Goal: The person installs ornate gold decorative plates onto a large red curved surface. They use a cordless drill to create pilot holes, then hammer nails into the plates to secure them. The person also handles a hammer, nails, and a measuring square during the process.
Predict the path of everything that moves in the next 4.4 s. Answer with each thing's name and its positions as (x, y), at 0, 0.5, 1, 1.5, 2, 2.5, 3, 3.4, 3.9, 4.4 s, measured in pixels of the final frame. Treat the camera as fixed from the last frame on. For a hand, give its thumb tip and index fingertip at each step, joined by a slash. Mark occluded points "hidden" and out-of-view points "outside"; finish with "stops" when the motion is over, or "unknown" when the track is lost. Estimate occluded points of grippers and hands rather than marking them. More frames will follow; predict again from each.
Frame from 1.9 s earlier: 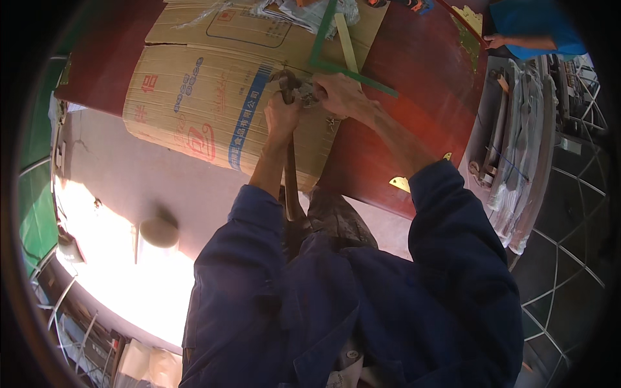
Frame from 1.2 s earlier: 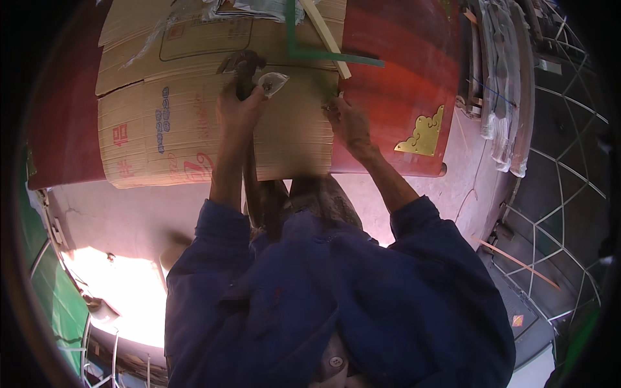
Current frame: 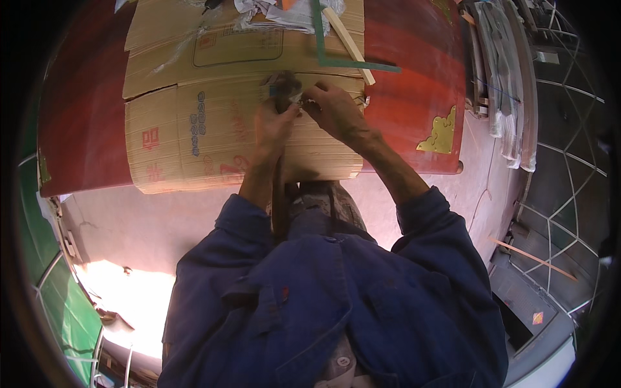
claw hammer with wooden handle: (279, 141) (274, 139) (228, 125) stops
small clear bag of nails: (297, 100) (299, 101) (329, 126) (385, 141) hidden hidden hidden (602, 244) (448, 168) (255, 156)
pale wooden stick: (349, 46) (349, 46) (349, 46) (349, 46) (349, 46) (349, 46) (349, 46) (349, 46) (349, 46) (334, 36)
left hand: (296, 103)/(295, 102) (287, 102)/(284, 105) (256, 112)/(250, 103) (322, 132)/(325, 113) (420, 125)/(415, 97) (475, 105)/(456, 83) (472, 113)/(469, 95) (411, 143)/(412, 130) (357, 181)/(365, 172) (239, 175)/(237, 171)
right hand: (306, 103)/(306, 95) (307, 97)/(310, 99) (336, 128)/(336, 131) (358, 126)/(352, 130) (447, 132)/(451, 107) (491, 115)/(488, 97) (480, 119)/(491, 105) (460, 137)/(469, 122) (396, 171)/(400, 161) (314, 53)/(330, 36)

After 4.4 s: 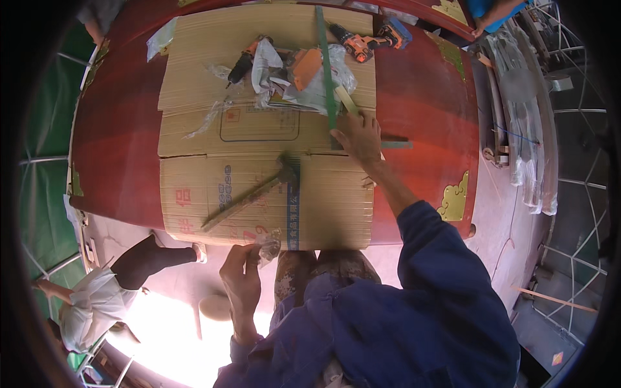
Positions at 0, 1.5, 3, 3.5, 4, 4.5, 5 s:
claw hammer with wooden handle: (252, 194) (252, 194) (252, 194) (252, 194) (252, 194) (269, 188) (320, 121)
small clear bag of nails: (269, 246) (247, 178) (253, 231) (253, 231) (257, 187) (260, 190) (309, 125)
orange cordless drill with blue battery: (369, 43) (376, 45) (457, 275) (436, 301) (423, 296) (405, 317) (432, 308)
orange cordless drill with orange and black battery: (260, 55) (260, 55) (400, 347) (383, 344) (378, 312) (363, 323) (395, 313)
pale wooden stick: (353, 114) (318, 208) stops
left hand: (258, 249)/(257, 246) (261, 179)/(260, 172) (403, 256)/(440, 251) (417, 296)/(437, 288) (264, 196)/(257, 173) (268, 195)/(266, 176) (330, 120)/(310, 114)
right hand: (335, 130)/(350, 112) (395, 56)/(382, 37) (437, 318)/(408, 254) (389, 317)/(392, 284) (387, 320)/(384, 295) (370, 331)/(375, 296) (395, 323)/(399, 294)

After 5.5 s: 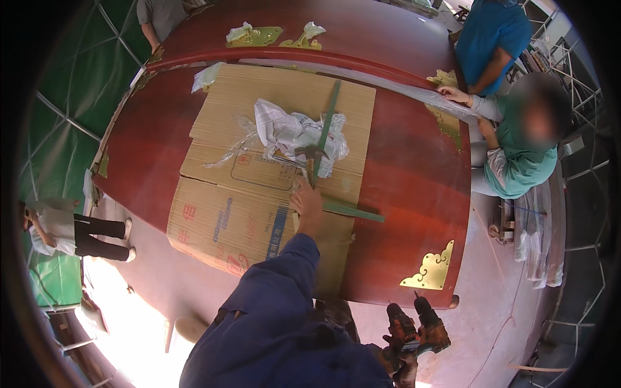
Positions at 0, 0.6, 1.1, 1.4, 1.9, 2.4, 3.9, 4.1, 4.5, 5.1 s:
claw hammer with wooden handle: (308, 182) (205, 255) (165, 351) (165, 360) (116, 320) (80, 234) (103, 97) (108, 80) (131, 52) (170, 17)
small clear bag of nails: (299, 181) (197, 263) (152, 350) hidden hidden hidden hidden hidden hidden hidden
green measuring square: (314, 199) (203, 290) (167, 365) (170, 369) (117, 328) (77, 241) (98, 98) (104, 80) (127, 51) (166, 17)
orange cordless drill with blue battery: (431, 330) (415, 319) (249, 324) (166, 283) (103, 219) (83, 180) (114, 77) (123, 57) (151, 25) outside
orange cordless drill with orange and black battery: (401, 338) (371, 353) (216, 360) (150, 315) (93, 241) (70, 197) (104, 84) (112, 63) (140, 29) outside
left hand: (317, 187)/(302, 180) (213, 269)/(203, 265) (165, 352)/(163, 355) (166, 359)/(168, 365) (117, 318)/(118, 324) (80, 233)/(80, 238) (103, 97)/(102, 99) (110, 79)/(108, 81) (132, 51)/(132, 52) (172, 16)/(170, 18)
right hand: (398, 350)/(400, 327) (391, 352)/(384, 323) (257, 358)/(252, 340) (171, 310)/(176, 301) (103, 242)/(111, 236) (79, 201)/(85, 199) (105, 87)/(109, 88) (115, 65)/(117, 67) (141, 32)/(144, 35) (176, 2)/(179, 4)

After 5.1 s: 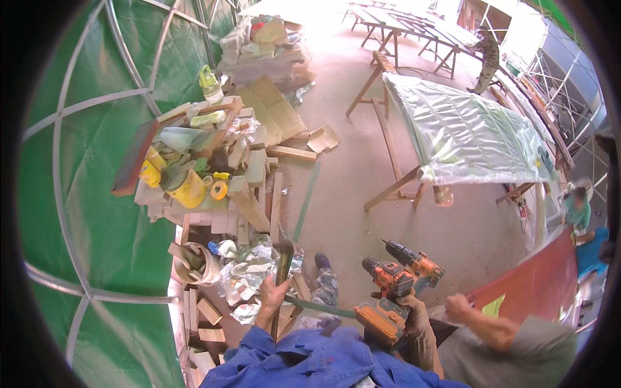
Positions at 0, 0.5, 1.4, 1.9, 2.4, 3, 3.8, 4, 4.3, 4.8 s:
claw hammer with wooden handle: (280, 279) (294, 149) (285, 70) (278, 55) (269, 51) (272, 54) (257, 34) (263, 30) (273, 28) (287, 29)
small clear bag of nails: hidden (288, 143) hidden hidden hidden hidden (257, 32) (263, 29) (274, 29) (286, 32)
green measuring square: (279, 293) (293, 159) (285, 69) (278, 52) (269, 47) (270, 52) (272, 37) stops
orange cordless drill with blue battery: (421, 269) (401, 132) (357, 42) (344, 23) (339, 21) (328, 21) (323, 20) (326, 20) (320, 17) (301, 30)
orange cordless drill with orange and black battery: (390, 291) (382, 147) (350, 50) (339, 29) (337, 27) (325, 26) (320, 24) (322, 25) (314, 22) (300, 29)
left hand: (291, 278)/(283, 280) (301, 146)/(296, 148) (285, 66)/(284, 69) (277, 50)/(271, 55) (269, 47)/(266, 50) (267, 50)/(268, 53) (256, 31)/(256, 33) (262, 28)/(262, 30) (272, 27)/(273, 30) (284, 30)/(285, 32)
right hand: (400, 300)/(384, 286) (389, 142)/(379, 142) (352, 43)/(348, 48) (340, 23)/(338, 28) (337, 21)/(334, 27) (325, 19)/(324, 26) (319, 18)/(319, 25) (321, 19)/(320, 25) (315, 17)/(313, 22) (298, 27)/(298, 30)

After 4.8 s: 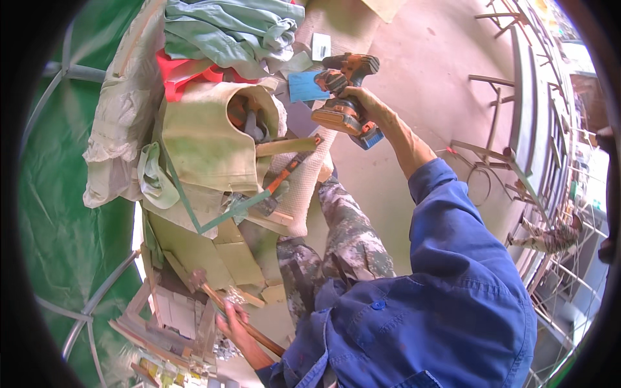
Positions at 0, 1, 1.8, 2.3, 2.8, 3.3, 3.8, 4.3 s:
claw hammer with wooden handle: (233, 315) (278, 300) (304, 299) (315, 238) (321, 204) (348, 193) (343, 155) (301, 91)
small clear bag of nails: (233, 297) (284, 284) (302, 283) (309, 239) (325, 199) (351, 180) (347, 149) (292, 89)
orange cordless drill with blue battery: (347, 97) (312, 88) (312, 88) (312, 88) (312, 88) (312, 88) (326, 81) (430, 100)
orange cordless drill with orange and black battery: (347, 85) (337, 54) (301, 87) (380, 121) (375, 68) (320, 35) stops
left hand: (225, 301)/(230, 305) (279, 294)/(284, 298) (302, 291)/(303, 290) (322, 239)/(316, 238) (332, 208)/(328, 206) (361, 190)/(358, 192) (357, 153)/(351, 156) (307, 89)/(297, 94)
right hand: (341, 92)/(335, 96) (334, 62)/(323, 67) (305, 93)/(300, 96) (383, 126)/(368, 122) (373, 83)/(372, 67) (308, 40)/(307, 26) (328, 90)/(331, 78) (426, 110)/(428, 103)

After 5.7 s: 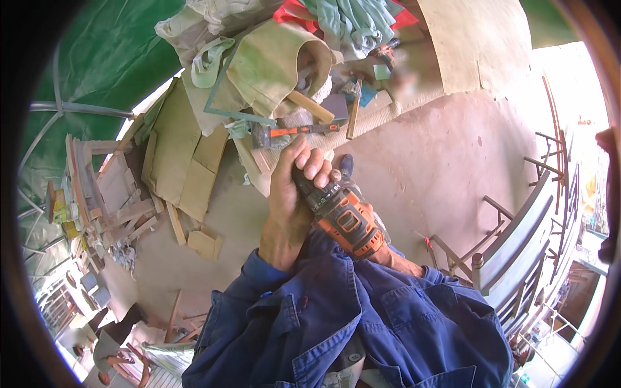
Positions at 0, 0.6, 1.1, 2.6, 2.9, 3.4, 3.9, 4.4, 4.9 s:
orange cordless drill with blue battery: (346, 218) (381, 184) (427, 164) (404, 69) (401, 73) (392, 78) (360, 81) (355, 86) (355, 86)
orange cordless drill with orange and black battery: (390, 60) (390, 60) (390, 60) (390, 60) (390, 60) (390, 60) (390, 60) (410, 73) (439, 85)
left hand: (298, 135)/(297, 165) (318, 109)/(338, 138) (306, 60)/(313, 64) (406, 92)/(404, 97) (395, 84)/(395, 94) (346, 140)/(349, 145) (348, 148)/(349, 154) (355, 151)/(355, 150) (365, 107)/(382, 115)
right hand: (323, 221)/(323, 210) (348, 208)/(348, 192) (409, 197)/(409, 182) (396, 104)/(389, 103) (397, 102)/(390, 103) (380, 98)/(381, 95) (347, 99)/(348, 91) (403, 69)/(406, 65) (440, 86)/(426, 80)

